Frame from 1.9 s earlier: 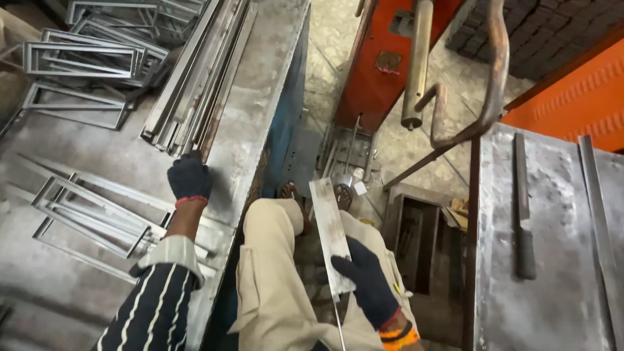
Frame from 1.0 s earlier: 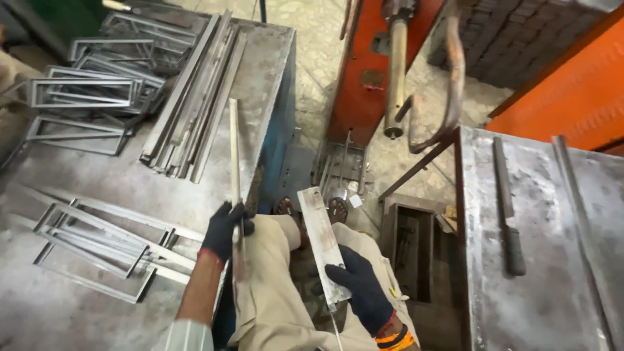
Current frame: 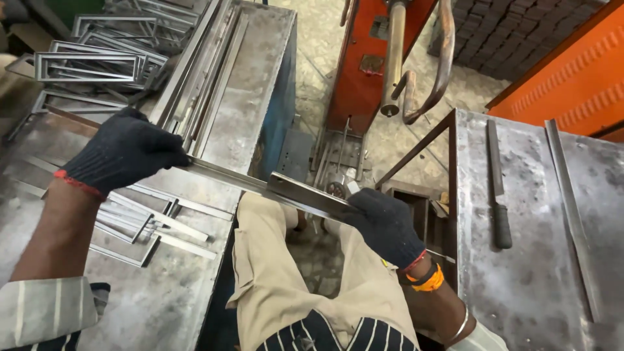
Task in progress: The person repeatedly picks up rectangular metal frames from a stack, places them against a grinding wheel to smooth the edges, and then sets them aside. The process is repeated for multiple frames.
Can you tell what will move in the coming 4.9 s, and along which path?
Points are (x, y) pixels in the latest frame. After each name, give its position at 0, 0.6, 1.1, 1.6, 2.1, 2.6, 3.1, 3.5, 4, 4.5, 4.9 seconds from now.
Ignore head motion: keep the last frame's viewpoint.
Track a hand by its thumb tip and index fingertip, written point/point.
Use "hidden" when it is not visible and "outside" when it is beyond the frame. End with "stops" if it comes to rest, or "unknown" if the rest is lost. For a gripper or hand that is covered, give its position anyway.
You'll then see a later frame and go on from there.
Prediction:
flat metal guide plate with thin rod: (317, 198) (328, 202) (312, 183) (333, 161) (317, 166) (278, 181) (294, 189) (306, 180) (323, 179) (353, 182) (369, 192)
rusty metal angle strip: (219, 174) (252, 154) (285, 141) (315, 151) (309, 172) (277, 190) (295, 203) (306, 194) (319, 193) (346, 191) (363, 196)
rectangular metal frame with long rail: (109, 216) (109, 216) (109, 216) (109, 216) (109, 216) (109, 216) (100, 217) (116, 150) (282, 154) (335, 174) (361, 197)
left hand: (178, 155)/(180, 155) (226, 125)/(217, 115) (285, 154)/(310, 162) (306, 151)/(326, 152) (292, 131)/(312, 137) (249, 139)/(273, 146) (133, 214)/(141, 215) (95, 130)/(98, 116) (258, 99)/(242, 68) (297, 116)/(297, 101) (323, 192)/(308, 154)
right hand: (345, 216)/(351, 206) (354, 223)/(360, 222) (321, 213)/(330, 204) (331, 189)/(339, 189) (322, 198)/(328, 193) (306, 213)/(292, 234) (326, 226)/(313, 246) (331, 223)/(320, 241) (342, 236)/(322, 231) (365, 235)/(342, 239) (378, 259)/(360, 239)

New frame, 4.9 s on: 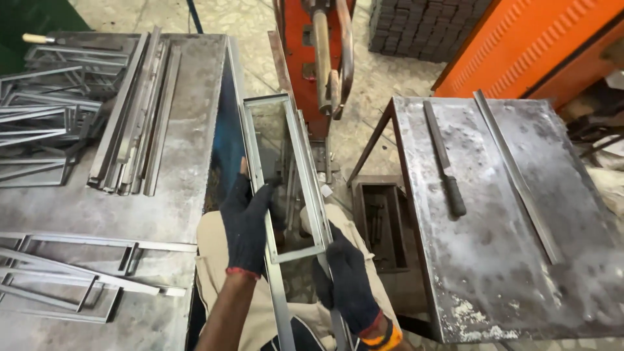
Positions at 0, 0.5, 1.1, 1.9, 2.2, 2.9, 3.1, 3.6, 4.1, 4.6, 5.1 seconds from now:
flat metal guide plate with thin rod: (314, 180) (357, 171) (350, 159) (350, 137) (346, 89) (339, 146) (338, 184) (339, 192) (317, 190) (220, 243) (192, 284)
rusty metal angle strip: (309, 185) (357, 192) (347, 158) (345, 141) (343, 90) (334, 156) (335, 195) (335, 197) (308, 203) (168, 215) (122, 264)
rectangular metal frame with long rail: (283, 180) (335, 166) (324, 129) (320, 111) (318, 59) (312, 132) (310, 180) (310, 184) (284, 185) (137, 208) (101, 275)
left hand: (267, 189)/(247, 157) (310, 167)/(303, 135) (304, 155)/(293, 119) (308, 146)/(313, 136) (306, 85)/(309, 84) (297, 160)/(300, 146) (293, 208)/(297, 189) (292, 220)/(298, 212) (276, 214)/(274, 190) (151, 225)/(151, 225) (125, 290)/(127, 288)
right hand: (333, 240)/(316, 226) (364, 230)/(351, 255) (355, 217)/(340, 245) (355, 176)/(340, 169) (352, 112)/(348, 134) (343, 209)/(344, 196) (335, 251)/(329, 236) (332, 267)/(332, 249) (313, 234)/(304, 236) (242, 269)/(268, 274) (226, 300)/(250, 297)

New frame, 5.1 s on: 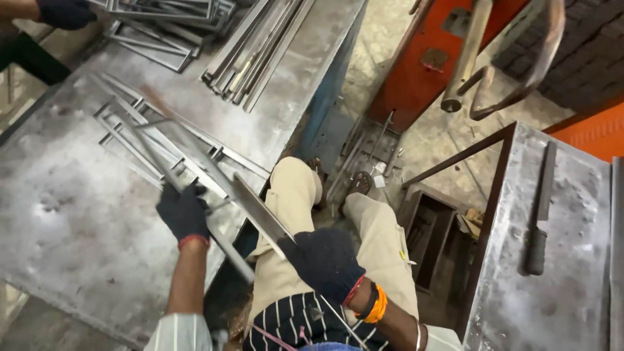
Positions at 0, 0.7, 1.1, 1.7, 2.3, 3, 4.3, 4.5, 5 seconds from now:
flat metal guide plate with thin rod: (263, 216) (352, 132) (376, 168) (374, 180) (348, 177) (423, 114) (314, 171) (320, 168) (330, 164)
rusty metal angle strip: (210, 168) (123, 189) stops
rectangular metal frame with long rail: (187, 168) (106, 201) stops
grey metal angle strip: hidden hidden (259, 45) (294, 132) (321, 118) (412, 101) (313, 188) (316, 185) (325, 180)
rectangular metal frame with long rail: (141, 146) (141, 146) (141, 146) (141, 146) (141, 146) (141, 146) (153, 151) (143, 141) (232, 105)
left hand: (197, 190)/(198, 189) (209, 157)/(207, 158) (237, 109)/(233, 111) (288, 185)/(289, 176) (324, 149)/(328, 148) (362, 225)/(360, 207) (194, 152)/(198, 152) (184, 155)/(187, 159) (236, 49)/(239, 24)
right hand: (287, 247)/(306, 255) (345, 174)/(339, 149) (370, 188)/(367, 189) (370, 202)/(367, 198) (344, 196)/(348, 194) (411, 130)/(423, 125) (341, 200)/(317, 216) (346, 201)/(321, 219) (351, 201)/(325, 221)

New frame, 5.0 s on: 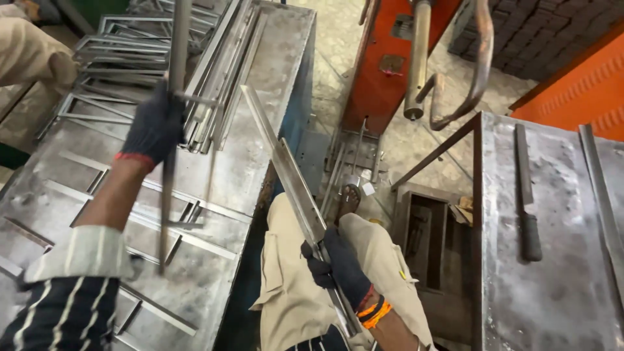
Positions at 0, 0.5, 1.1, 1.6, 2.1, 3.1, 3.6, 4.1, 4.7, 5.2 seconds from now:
flat metal guide plate with thin rod: (302, 193) (325, 195) (389, 190) (442, 199) (434, 212) (455, 123) (453, 108) (426, 202) (421, 208) (304, 226)
grey metal angle strip: (300, 210) (331, 207) (413, 212) (487, 237) (470, 226) (492, 135) (480, 112) (471, 223) (468, 237) (276, 186)
rectangular metal frame with long rail: (190, 156) (285, 165) (371, 188) (444, 190) (438, 196) (465, 92) (457, 71) (434, 198) (435, 208) (247, 165)
left hand: (181, 100)/(178, 75) (257, 104)/(252, 87) (333, 122)/(340, 121) (386, 192)/(383, 149) (386, 203)/(377, 157) (416, 104)/(416, 97) (414, 93)/(409, 91) (378, 203)/(380, 205) (369, 206)/(375, 204) (246, 174)/(242, 163)
right hand: (331, 225)/(309, 252) (341, 244)/(318, 258) (392, 260)/(373, 246) (430, 259)/(407, 273) (424, 270)/(406, 280) (449, 155)/(431, 160) (456, 131)/(440, 158) (399, 275)/(397, 252) (398, 265)/(392, 247) (315, 254)/(334, 263)

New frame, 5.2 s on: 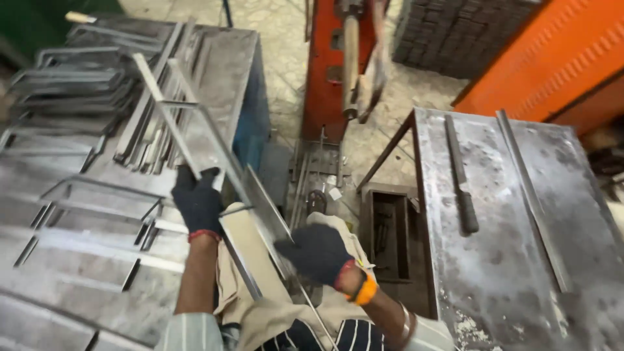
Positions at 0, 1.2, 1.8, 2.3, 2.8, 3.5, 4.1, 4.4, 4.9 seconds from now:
flat metal guide plate with thin rod: (270, 216) (285, 179) (294, 191) (302, 204) (301, 201) (306, 203) (301, 195) (300, 171) (326, 133)
grey metal angle strip: (234, 175) (33, 271) hidden hidden hidden hidden hidden hidden hidden
rectangular metal frame with long rail: (205, 158) (29, 295) hidden hidden hidden hidden hidden hidden hidden
narrow shiny metal strip: (206, 93) (206, 93) (213, 77) (220, 89) (221, 99) stops
grey metal angle strip: hidden hidden (200, 78) (200, 78) (200, 78) (209, 83) (230, 121) (271, 103) (318, 128)
left hand: (211, 173)/(207, 162) (200, 167)/(193, 155) (215, 148)/(209, 138) (216, 159)/(215, 157) (198, 137)/(188, 134) (211, 155)/(204, 147) (242, 145)/(245, 151) (283, 155)/(289, 162) (320, 227)/(320, 210)
right hand: (281, 241)/(301, 249) (285, 192)/(284, 180) (289, 205)/(294, 184) (297, 216)/(301, 204) (298, 215)/(302, 199) (301, 216)/(300, 204) (298, 208)/(298, 197) (299, 185)/(303, 178) (324, 148)/(336, 143)

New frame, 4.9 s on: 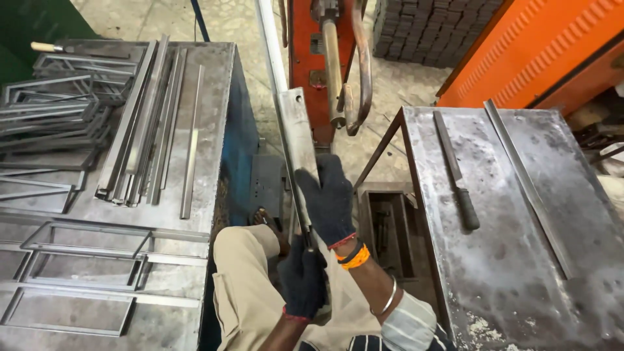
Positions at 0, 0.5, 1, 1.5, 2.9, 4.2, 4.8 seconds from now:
flat metal guide plate with thin rod: (299, 156) (288, 177) (269, 193) (254, 210) (286, 192) (378, 174) (378, 196)
grey metal angle strip: (291, 151) (278, 177) (263, 203) (251, 224) (284, 208) (374, 195) (375, 199)
rectangular metal frame with long rail: (86, 239) (86, 239) (86, 239) (93, 231) (246, 174) (359, 167) (352, 179)
left hand: (310, 249)/(308, 231) (282, 164)/(292, 167) (243, 166)/(261, 172) (155, 214)/(160, 205) (202, 108)/(184, 77) (331, 165)/(330, 136) (330, 177)/(332, 165)
right hand: (300, 171)/(311, 164) (297, 202)/(306, 193) (302, 229)/(298, 246) (280, 234)/(266, 260) (315, 245)/(305, 261) (385, 232)/(372, 260) (381, 248)/(365, 279)

